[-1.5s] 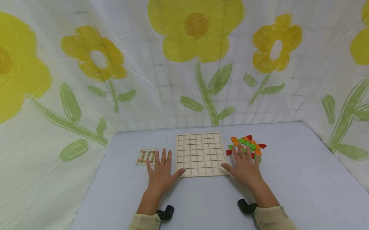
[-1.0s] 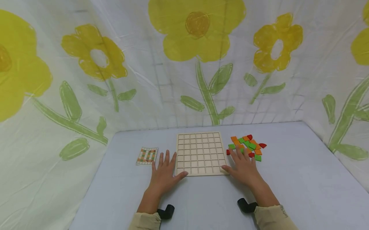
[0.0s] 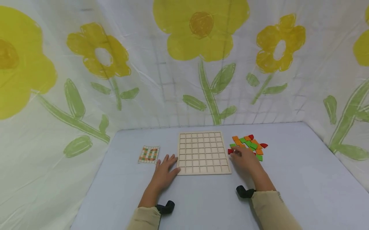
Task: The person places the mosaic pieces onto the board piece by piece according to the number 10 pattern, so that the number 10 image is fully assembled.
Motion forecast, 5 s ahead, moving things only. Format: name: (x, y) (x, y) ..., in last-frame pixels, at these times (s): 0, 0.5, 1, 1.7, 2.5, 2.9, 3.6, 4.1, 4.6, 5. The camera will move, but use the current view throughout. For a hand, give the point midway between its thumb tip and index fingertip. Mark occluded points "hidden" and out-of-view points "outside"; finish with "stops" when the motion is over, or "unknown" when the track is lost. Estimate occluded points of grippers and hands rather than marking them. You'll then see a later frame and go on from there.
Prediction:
red quarter-circle tile: (230, 151) (231, 149) (232, 150) (222, 141) (212, 139) stops
right hand: (229, 152) (225, 150) (227, 152) (218, 140) (209, 138) (209, 140) (209, 144) (212, 141) (229, 143) (230, 147)

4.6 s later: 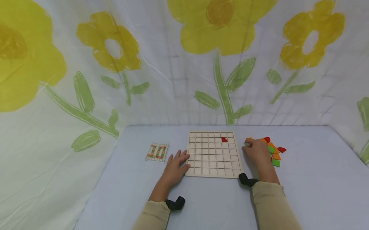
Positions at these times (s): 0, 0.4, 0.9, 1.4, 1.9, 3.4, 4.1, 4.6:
green square tile: (247, 147) (247, 147) (238, 143) (227, 145) stops
right hand: (242, 145) (243, 149) (235, 142) (226, 143) (225, 144) (222, 145) (222, 145) (234, 139)

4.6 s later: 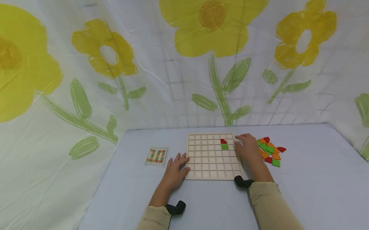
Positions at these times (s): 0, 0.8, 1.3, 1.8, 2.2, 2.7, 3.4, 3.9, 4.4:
orange square tile: (246, 142) (243, 144) (243, 145) (228, 151) stops
green square tile: (257, 143) (257, 143) (257, 143) (257, 143) (257, 143) (257, 143) (255, 143) (254, 143) (243, 145)
right hand: (233, 140) (240, 146) (241, 146) (226, 151) (224, 152) (223, 153) (238, 144) (249, 144) (240, 146)

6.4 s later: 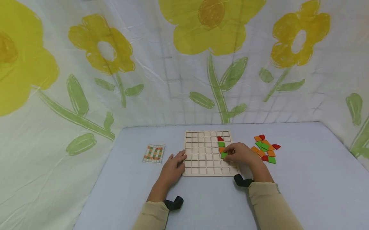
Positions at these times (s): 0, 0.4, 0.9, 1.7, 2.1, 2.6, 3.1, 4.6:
red quarter-circle tile: (276, 146) (276, 146) (276, 146) (277, 145) (272, 145) (266, 141) (244, 147) (224, 162)
right hand: (221, 156) (220, 157) (220, 156) (275, 144) (271, 147) (261, 140) (240, 146) (221, 163)

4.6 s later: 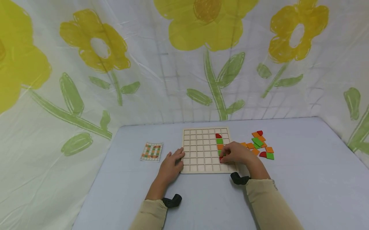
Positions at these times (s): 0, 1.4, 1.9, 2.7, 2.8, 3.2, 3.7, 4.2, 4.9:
orange square tile: (244, 145) (239, 145) (238, 144) (215, 160) stops
orange square tile: (250, 146) (250, 146) (250, 146) (250, 146) (250, 146) (250, 146) (248, 146) (246, 146) (236, 145)
right hand: (219, 160) (238, 145) (236, 146) (214, 161) (214, 161) (214, 161) (231, 147) (246, 147) (234, 146)

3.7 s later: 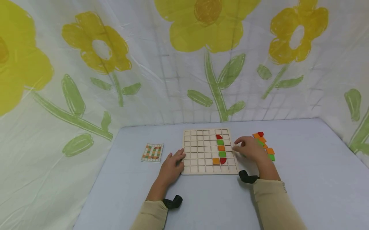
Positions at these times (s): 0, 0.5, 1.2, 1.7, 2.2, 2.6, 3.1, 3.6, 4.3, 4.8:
orange square tile: (249, 147) (247, 147) (237, 146) (230, 142) (213, 138) stops
orange square tile: (256, 135) (256, 135) (256, 135) (256, 135) (256, 135) (256, 135) (254, 136) (251, 138) (241, 142) (241, 143)
red quarter-circle tile: (261, 134) (261, 134) (261, 134) (261, 134) (261, 134) (261, 134) (261, 134) (255, 136) (244, 138) (246, 138)
right hand: (231, 148) (246, 148) (235, 147) (227, 143) (210, 138) (209, 137) (234, 134) (248, 139) (238, 141) (238, 142)

